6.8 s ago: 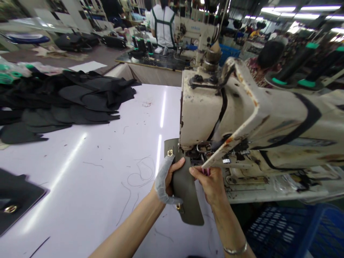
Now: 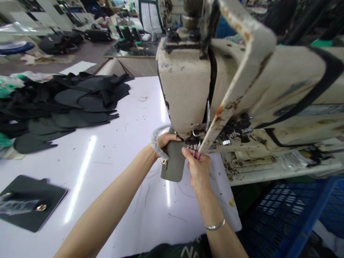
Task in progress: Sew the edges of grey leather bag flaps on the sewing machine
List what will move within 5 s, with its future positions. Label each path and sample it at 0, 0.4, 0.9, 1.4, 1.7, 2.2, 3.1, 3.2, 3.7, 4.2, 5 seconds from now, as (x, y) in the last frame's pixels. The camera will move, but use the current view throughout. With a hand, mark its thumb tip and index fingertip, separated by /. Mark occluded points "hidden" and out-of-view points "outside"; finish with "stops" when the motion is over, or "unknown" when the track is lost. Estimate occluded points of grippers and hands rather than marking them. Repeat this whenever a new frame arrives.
grey leather flap with wrapped handle: (175, 153) (175, 151) (175, 150) (179, 159) (180, 158) (180, 156) (180, 154) (180, 154) (180, 154) (179, 153) (180, 159)
left hand: (182, 138)/(185, 138) (183, 140)/(188, 137) (182, 141)/(187, 137) (183, 143)/(187, 144) (185, 146)/(189, 145) (185, 144)/(188, 142) (185, 143)/(188, 142) (185, 143)/(187, 141) (185, 142)/(189, 138) (185, 143)/(188, 140) (185, 146)/(185, 139)
right hand: (184, 148)/(188, 160) (184, 149)/(186, 155) (184, 149)/(187, 156) (186, 149)/(186, 152) (186, 149)/(195, 163) (187, 150)/(187, 155) (187, 147)/(188, 149) (187, 147)/(188, 148) (187, 146)/(188, 147) (188, 151)/(187, 155) (192, 152)/(202, 165)

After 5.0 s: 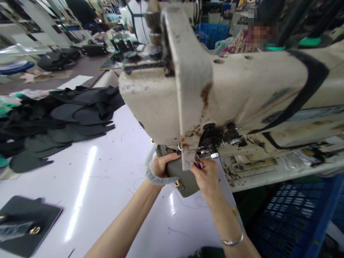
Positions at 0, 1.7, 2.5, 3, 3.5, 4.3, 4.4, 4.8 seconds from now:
grey leather flap with wrapped handle: (176, 169) (172, 158) (174, 152) (172, 147) (175, 158) (170, 148) (169, 146) (168, 141)
pink thread snips: (199, 163) (207, 159) (202, 162) (199, 161) (204, 179) (205, 176) (203, 174) (198, 168)
left hand: (181, 155)/(181, 147) (183, 154)/(179, 149) (179, 148)/(177, 141) (174, 139)/(175, 134) (176, 143)/(172, 139) (175, 140)/(175, 136) (173, 138)/(173, 135) (176, 134)/(179, 132)
right hand: (188, 161)/(199, 173) (193, 156)/(196, 162) (189, 158)/(191, 167) (187, 156)/(187, 163) (187, 175)/(188, 187) (188, 171)/(185, 180) (187, 168)/(185, 177) (185, 160)/(182, 169)

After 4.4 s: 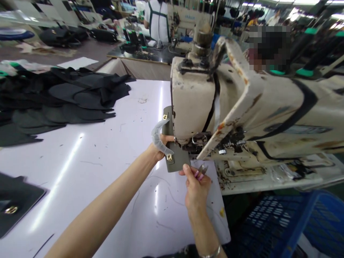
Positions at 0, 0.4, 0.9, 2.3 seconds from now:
grey leather flap with wrapped handle: (172, 142) (171, 137) (170, 133) (157, 166)
pink thread snips: (200, 173) (196, 167) (189, 165) (201, 164)
left hand: (176, 135)/(177, 132) (179, 132)/(182, 131) (176, 129)/(179, 129) (163, 168)/(163, 165)
right hand: (186, 165)/(182, 174) (185, 158)/(180, 166) (182, 154)/(177, 168) (188, 158)/(195, 172)

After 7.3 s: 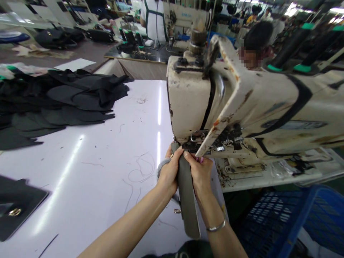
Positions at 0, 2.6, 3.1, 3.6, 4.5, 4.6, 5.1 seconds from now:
grey leather flap with wrapped handle: (186, 190) hidden (172, 151) stops
grey leather flap with wrapped handle: hidden hidden hidden outside (146, 189) (148, 183) (155, 160)
pink thread snips: (200, 159) outside outside outside (209, 205) (208, 203) (201, 181)
right hand: (186, 152)/(184, 158) outside unknown

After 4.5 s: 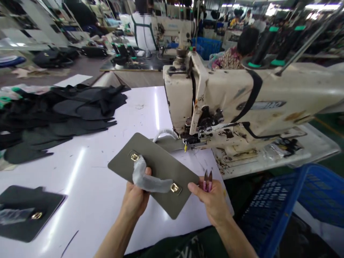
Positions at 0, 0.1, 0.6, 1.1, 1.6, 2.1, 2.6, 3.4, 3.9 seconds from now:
grey leather flap with wrapped handle: (154, 175) (154, 171) (158, 153) (164, 133) (166, 127) (167, 126) (165, 124) (159, 128) (150, 138)
pink thread snips: (207, 182) (207, 180) (200, 165) (194, 153) (193, 150) (192, 151) (190, 151) stops
right hand: (189, 185)/(189, 186) (189, 180)/(187, 183) (187, 162)/(191, 176) (183, 148)/(180, 157) (183, 144)/(179, 152) (182, 145)/(178, 152) (182, 144)/(177, 152) (178, 143)/(176, 154) (180, 144)/(184, 156)

